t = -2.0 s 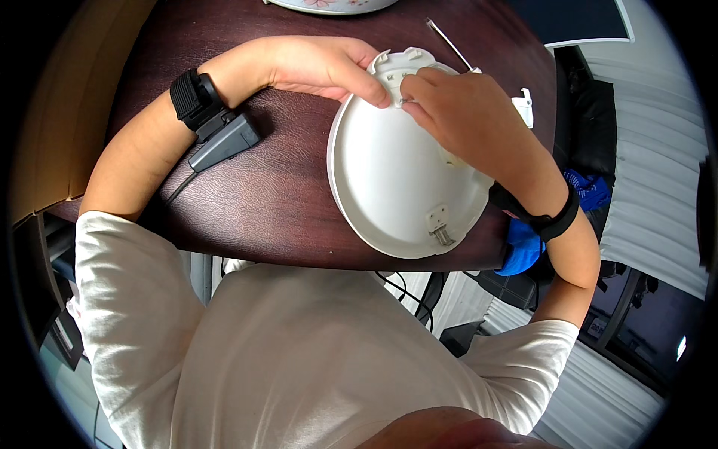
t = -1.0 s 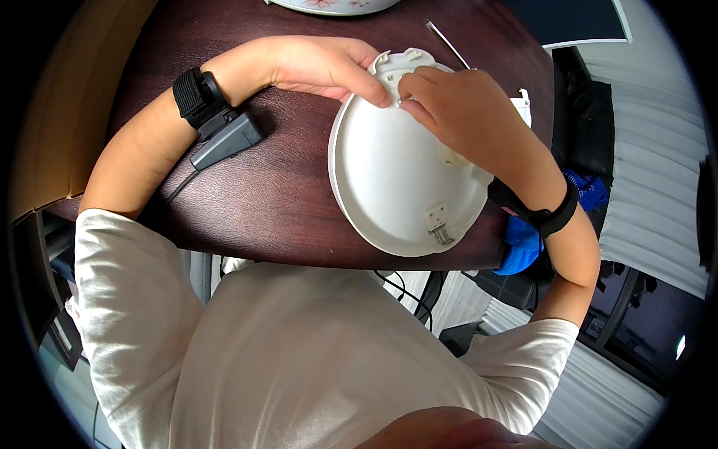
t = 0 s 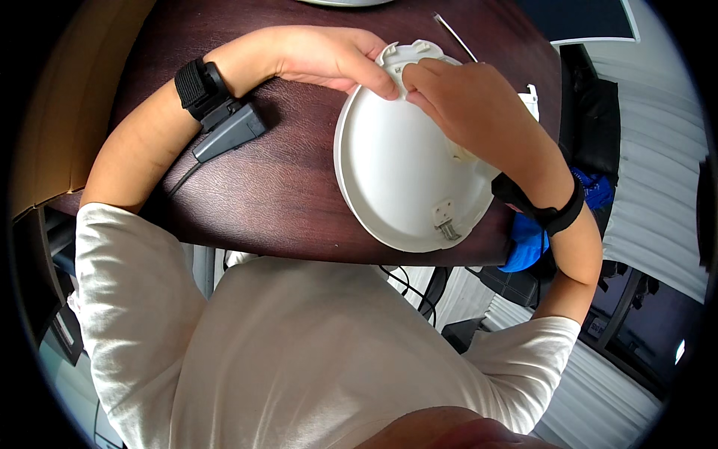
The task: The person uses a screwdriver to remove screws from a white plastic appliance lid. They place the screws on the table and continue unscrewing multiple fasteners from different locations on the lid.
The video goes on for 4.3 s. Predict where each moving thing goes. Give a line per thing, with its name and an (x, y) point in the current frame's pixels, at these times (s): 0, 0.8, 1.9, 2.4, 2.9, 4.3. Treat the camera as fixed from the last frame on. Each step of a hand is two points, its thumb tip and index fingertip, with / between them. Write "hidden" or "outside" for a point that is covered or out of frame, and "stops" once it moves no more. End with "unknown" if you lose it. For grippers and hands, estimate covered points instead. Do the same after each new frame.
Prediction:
white round plastic appliance lid: (415, 150) (415, 151) (421, 149) (433, 139) (445, 127) (471, 83)
screwdriver with gray and white handle: (477, 63) (477, 63) (477, 65) (557, 109) (486, 167) (449, 173)
small metal screw: hidden hidden (407, 92) (429, 88) (447, 77) (433, 35)
left hand: (398, 97)/(406, 99) (396, 98)/(406, 100) (388, 93)/(398, 96) (431, 79)/(435, 84) (499, 45)/(494, 30) (476, 2)/outside
right hand: (421, 98)/(418, 88) (420, 99)/(418, 87) (479, 88)/(488, 69) (547, 117)/(547, 132) (478, 171)/(480, 188) (446, 138)/(437, 211)

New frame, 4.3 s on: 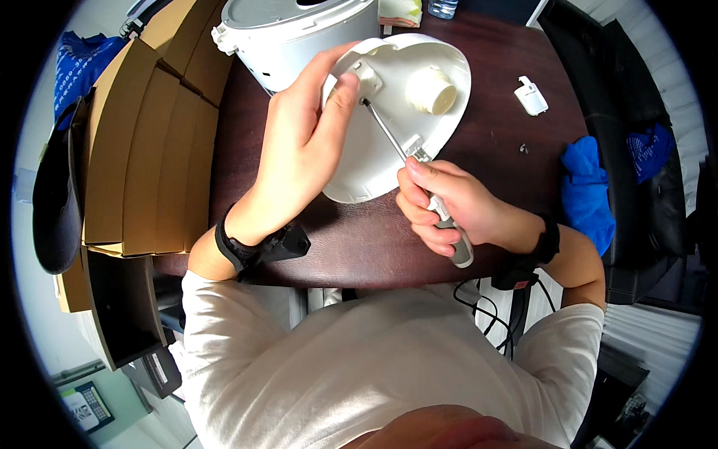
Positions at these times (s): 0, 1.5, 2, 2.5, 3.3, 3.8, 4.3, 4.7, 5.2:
screwdriver with gray and white handle: (414, 174) (427, 154) (435, 143) (409, 176) (433, 145) (427, 151) (422, 163) (432, 148) (417, 180)
left hand: (354, 78)/(359, 53) (348, 78)/(350, 53) (354, 80)/(349, 64) (343, 76)/(343, 62) (346, 82)/(351, 64) stops
right hand: (409, 154)/(426, 205) (421, 150)/(440, 184) (427, 149)/(452, 172) (402, 149)/(419, 198) (423, 151)/(450, 167) (417, 159)/(440, 178) (412, 165)/(432, 204) (421, 154)/(445, 173) (408, 156)/(428, 206)

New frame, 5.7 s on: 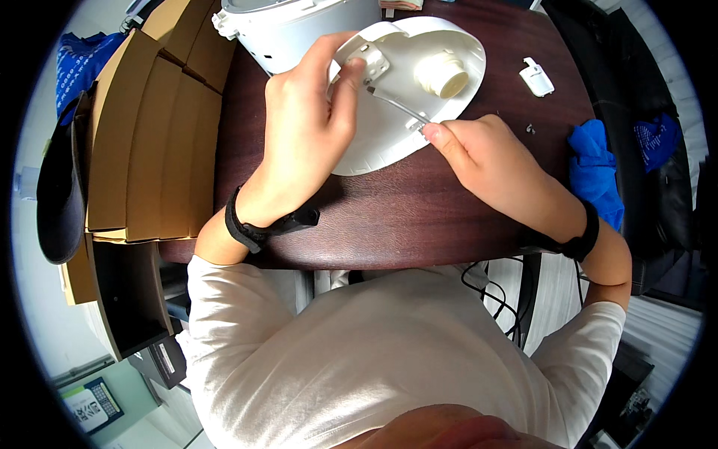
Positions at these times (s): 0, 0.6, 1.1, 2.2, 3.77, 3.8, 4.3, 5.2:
white round plastic appliance lid: (402, 94) (402, 95) (400, 97) (403, 84) (424, 90) stops
screwdriver with gray and white handle: (434, 127) (438, 113) (438, 110) (431, 101) (448, 105) (448, 104) (450, 91) (444, 103)
small metal screw: (370, 90) (369, 86) (368, 89) (369, 77) (387, 83) (387, 84) (387, 83) (383, 92)
left hand: (354, 63)/(357, 44) (358, 62)/(351, 45) (350, 68)/(351, 48) (357, 64)/(358, 31) (383, 108)/(398, 42) (383, 108)/(397, 42) (382, 109)/(400, 41) (383, 118)/(400, 52)
right hand: (424, 132)/(448, 159) (430, 122)/(468, 141) (431, 119)/(471, 133) (428, 103)/(464, 129) (446, 105)/(480, 128) (445, 105)/(479, 128) (446, 88)/(480, 101) (434, 101)/(482, 120)

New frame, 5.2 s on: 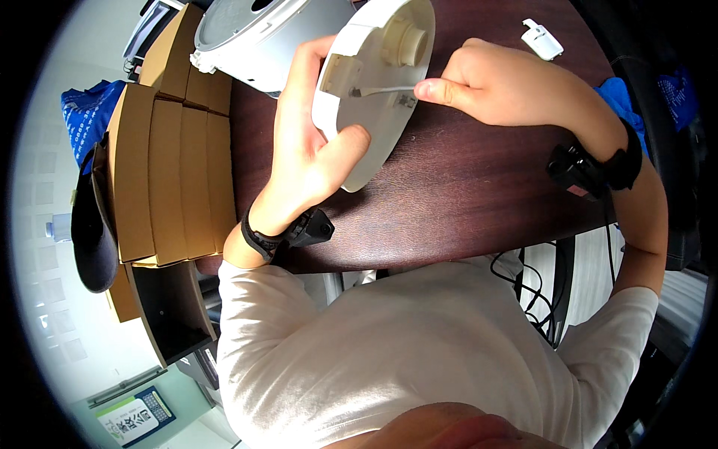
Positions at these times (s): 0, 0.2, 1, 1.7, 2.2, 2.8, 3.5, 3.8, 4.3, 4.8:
white round plastic appliance lid: (376, 90) (383, 86) (395, 108) (401, 118) (429, 144) (427, 144) (427, 144) (427, 144) (434, 143) (425, 137)
screwdriver with gray and white handle: (429, 88) (432, 88) (551, 87) (559, 84) (426, 62) (410, 60) (415, 60) (414, 63) (410, 80) (415, 72)
small metal screw: (356, 92) (359, 89) (355, 76) (372, 79) (375, 97) (378, 116) (378, 116) (378, 116) (386, 117) (385, 103)
small metal screw: hidden hidden hidden hidden hidden (395, 77) (398, 77) (398, 79) (403, 106) (402, 92)
left hand: (352, 123)/(352, 47) (353, 116)/(355, 42) (329, 79)/(347, 73) (354, 73)/(377, 76) (395, 103)/(401, 84) (392, 88)/(391, 81) (392, 85)/(393, 89) (390, 86)/(393, 88) (380, 110)/(380, 104) (374, 88)/(382, 70)
right hand: (414, 88)/(479, 99) (419, 89)/(474, 102) (541, 97)/(548, 96) (544, 93)/(547, 93) (411, 75)/(420, 75) (396, 77)/(408, 84) (402, 77)/(407, 77) (401, 78)/(406, 76) (407, 100)/(414, 103) (402, 91)/(419, 86)

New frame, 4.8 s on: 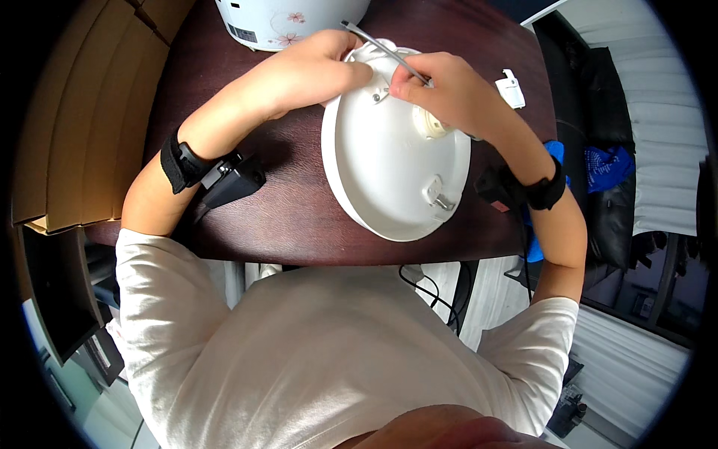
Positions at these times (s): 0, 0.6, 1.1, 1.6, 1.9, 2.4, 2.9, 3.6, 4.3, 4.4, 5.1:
white round plastic appliance lid: (396, 141) (400, 110) (404, 107) (392, 96) (383, 88) (377, 85) (376, 87) (376, 83) stops
screwdriver with gray and white handle: (426, 82) (452, 88) (457, 97) (497, 138) (473, 154) (448, 151) (442, 147) (453, 162) stops
small metal screw: (376, 97) hidden hidden (372, 53) (357, 43) (350, 38) (353, 40) (355, 41) stops
small metal screw: (387, 91) (404, 72) hidden hidden hidden hidden hidden hidden (371, 36) stops
left hand: (367, 76)/(372, 61) (376, 66)/(397, 36) (377, 64)/(392, 30) (351, 25)/(354, 4) (334, 14)/outside (328, 7)/outside (330, 10)/outside (335, 13)/outside (349, 18)/(354, 4) stops
right hand: (392, 90)/(404, 92) (409, 70)/(402, 89) (418, 70)/(398, 86) (469, 133)/(469, 133) (455, 154)/(464, 155) (429, 150)/(434, 141) (423, 145)/(419, 143) (400, 85)/(405, 78) (378, 38)/(376, 30) (378, 37)/(376, 29) (371, 38)/(379, 31)

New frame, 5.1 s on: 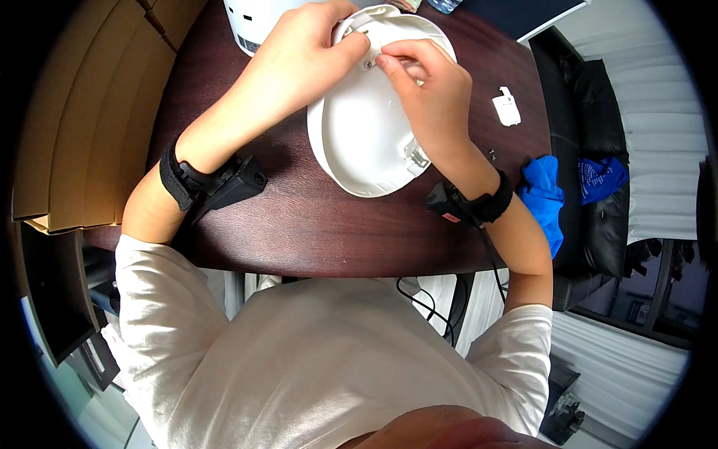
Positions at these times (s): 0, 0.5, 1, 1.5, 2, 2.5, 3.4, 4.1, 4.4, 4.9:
white round plastic appliance lid: (379, 101) (378, 100) (379, 101) (379, 100) (378, 101) (380, 102) (384, 103) (391, 108) (394, 109) (395, 115)
screwdriver with gray and white handle: (453, 179) (453, 179) (453, 179) (453, 179) (453, 179) (453, 179) (453, 179) (471, 168) (482, 123) (469, 124)
small metal screw: (378, 55) (371, 53) (370, 56) hidden hidden hidden (389, 58) (386, 61) (392, 66) (397, 78)
left hand: (358, 38)/(363, 23) (356, 34)/(358, 23) (357, 36)/(360, 22) (359, 37)/(363, 25) (360, 36)/(363, 23) (363, 41)/(368, 27) (368, 41)/(373, 25) (363, 47)/(373, 31) (364, 57)/(390, 28) (369, 98)/(425, 30)
right hand: (378, 58)/(386, 52) (374, 55)/(388, 54) (376, 60)/(393, 60) (377, 52)/(394, 61) (386, 55)/(400, 64) (392, 54)/(408, 71) (396, 57)/(405, 83) (463, 170)/(463, 170) (469, 128)/(483, 129) (460, 129)/(474, 140)

